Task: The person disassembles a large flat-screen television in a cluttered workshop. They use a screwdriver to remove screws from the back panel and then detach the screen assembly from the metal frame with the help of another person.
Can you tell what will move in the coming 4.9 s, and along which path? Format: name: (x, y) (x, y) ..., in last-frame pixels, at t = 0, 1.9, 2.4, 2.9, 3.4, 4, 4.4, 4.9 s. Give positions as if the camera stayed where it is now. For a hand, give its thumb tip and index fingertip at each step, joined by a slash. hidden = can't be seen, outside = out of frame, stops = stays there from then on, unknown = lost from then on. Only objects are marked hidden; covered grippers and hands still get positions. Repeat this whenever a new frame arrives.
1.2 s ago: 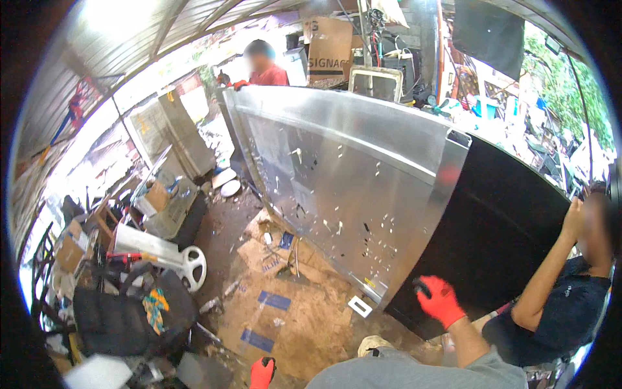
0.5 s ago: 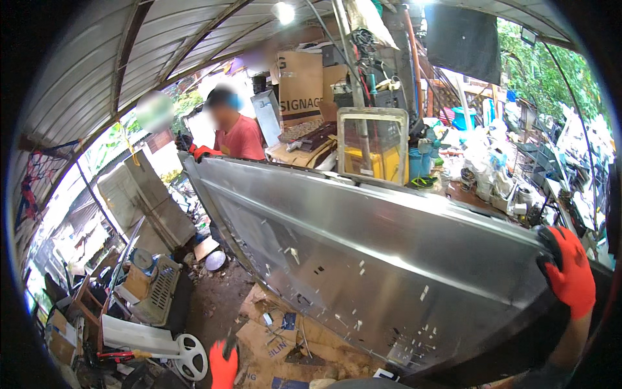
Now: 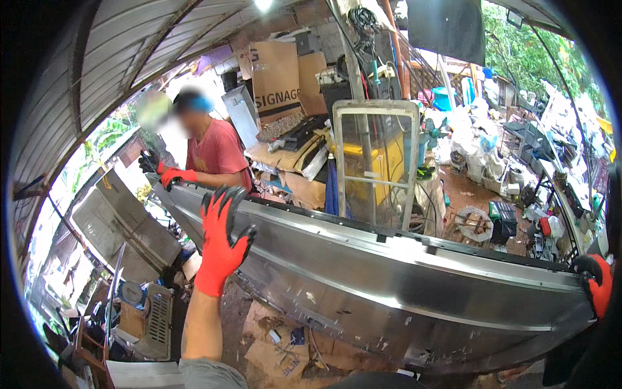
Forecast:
thin black plastic trim strip: (491, 253) (507, 240) (507, 258) (477, 384) hidden hidden hidden hidden
left hand: (248, 230)/(239, 195) (265, 205)/(264, 202) (262, 206)/(265, 199) unknown
right hand: (592, 279)/(593, 263) (583, 247)/(582, 232) (577, 277)/(582, 254) outside/(529, 373) outside outside unknown

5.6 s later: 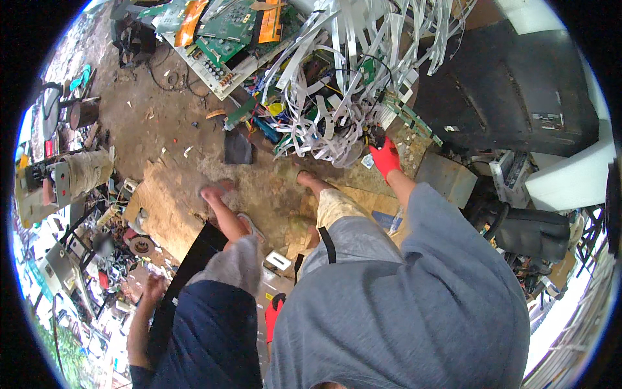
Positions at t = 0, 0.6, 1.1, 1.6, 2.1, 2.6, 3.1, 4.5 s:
yellow and black screwdriver: hidden hidden hidden (224, 377) outside outside outside outside
left hand: (219, 306)/(221, 301) (305, 297)/(304, 292) (338, 345)/(334, 340) outside outside outside outside outside
right hand: (366, 146)/(375, 137) (365, 117)/(369, 109) (320, 171)/(317, 161) (223, 371)/(212, 376) outside outside outside outside

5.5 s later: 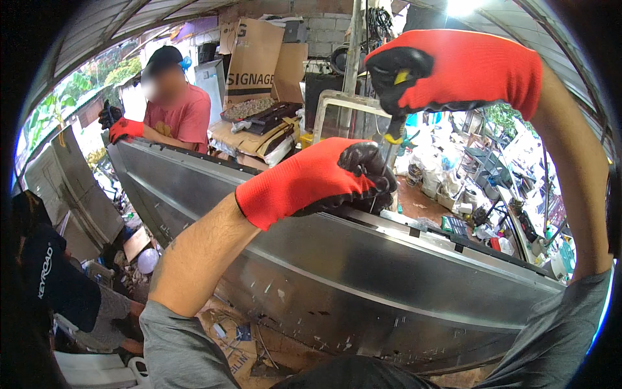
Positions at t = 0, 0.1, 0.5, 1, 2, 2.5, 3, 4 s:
left hand: (380, 187)/(382, 184) (378, 188)/(375, 183) (383, 195)/(380, 180) (388, 184)/(386, 171) (384, 185)/(390, 172) (384, 180)/(387, 166) (383, 183)/(389, 175) (375, 177)/(379, 164)
right hand: (408, 107)/(380, 73) (409, 113)/(378, 75) (401, 95)/(387, 72) (392, 89)/(377, 60) (402, 109)/(389, 93) (408, 112)/(378, 81) (417, 126)/(397, 107) (396, 107)/(401, 107)

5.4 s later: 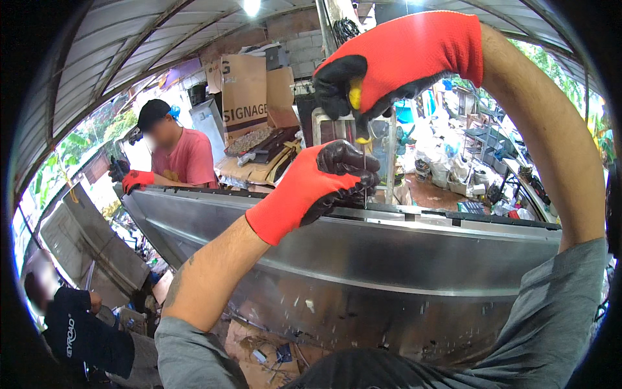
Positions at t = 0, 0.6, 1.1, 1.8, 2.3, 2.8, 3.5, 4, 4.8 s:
yellow and black screwdriver: (363, 140) (364, 137) (359, 138) (368, 137) (367, 117) (388, 96) (334, 135) (343, 139) (330, 144)
left hand: (367, 178)/(368, 162) (364, 178)/(369, 160) (361, 175)/(367, 155) (371, 176)/(377, 163) (365, 165)/(376, 160) (318, 179)/(336, 169) (330, 174)/(350, 163) (332, 180)/(353, 168) (328, 179)/(350, 163)
right hand: (361, 117)/(338, 98) (368, 101)/(332, 78) (356, 105)/(358, 102) (363, 111)/(353, 107) (366, 81)/(366, 81) (396, 59)/(386, 50) (329, 93)/(332, 83) (332, 103)/(330, 78) (310, 125)/(321, 99)

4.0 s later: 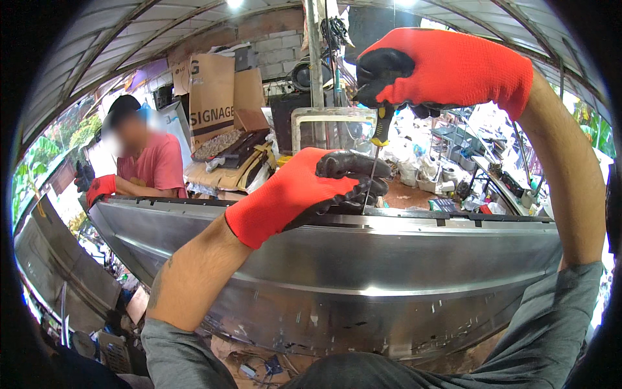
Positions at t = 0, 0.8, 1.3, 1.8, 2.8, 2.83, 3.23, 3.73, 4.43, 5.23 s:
yellow and black screwdriver: (379, 141) (367, 146) (365, 141) (384, 145) (383, 142) (382, 143) (376, 144) stops
left hand: (361, 186)/(380, 173) (357, 185)/(378, 167) (357, 183)/(376, 172) (366, 185)/(386, 177) (360, 184)/(377, 173) (362, 184)/(379, 173) (358, 182)/(371, 174) (357, 183)/(361, 183) (363, 184)/(372, 175) (362, 187)/(376, 177)
right hand: (381, 100)/(366, 73) (358, 122)/(361, 94) (372, 120)/(337, 89) (386, 112)/(367, 90) (383, 112)/(376, 90) (382, 110)/(378, 87) (383, 114)/(373, 89) (396, 125)/(370, 112) (397, 120)/(364, 93) (393, 124)/(366, 98)

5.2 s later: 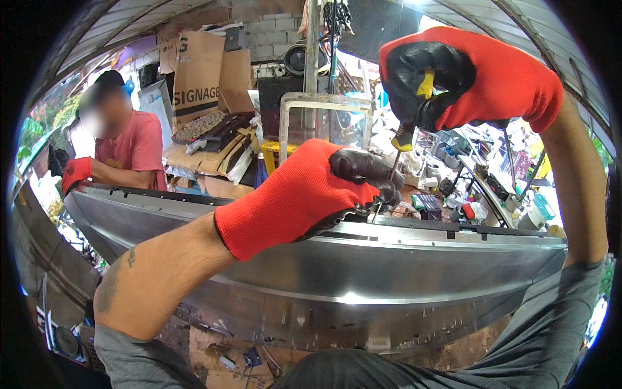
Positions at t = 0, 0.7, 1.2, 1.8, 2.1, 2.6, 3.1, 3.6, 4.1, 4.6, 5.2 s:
yellow and black screwdriver: (401, 145) (431, 144) (372, 139) (366, 138) (360, 137) (347, 142) (362, 143) (349, 139) stops
left hand: (376, 193)/(391, 181) (295, 190)/(309, 187) (315, 199)/(334, 188) (321, 205)/(349, 185) (334, 198)/(359, 170) (334, 191)/(357, 172) (342, 205)/(368, 161) (339, 194)/(346, 169) (333, 196)/(335, 169) (335, 210)/(353, 169) (345, 208)/(356, 164)
right hand: (428, 126)/(401, 90) (480, 138)/(452, 96) (405, 107)/(372, 60) (385, 106)/(360, 64) (379, 100)/(345, 53) (358, 108)/(323, 71) (383, 101)/(348, 61) (365, 126)/(364, 92) (380, 107)/(353, 79) (368, 131)/(319, 91) (389, 114)/(299, 78)

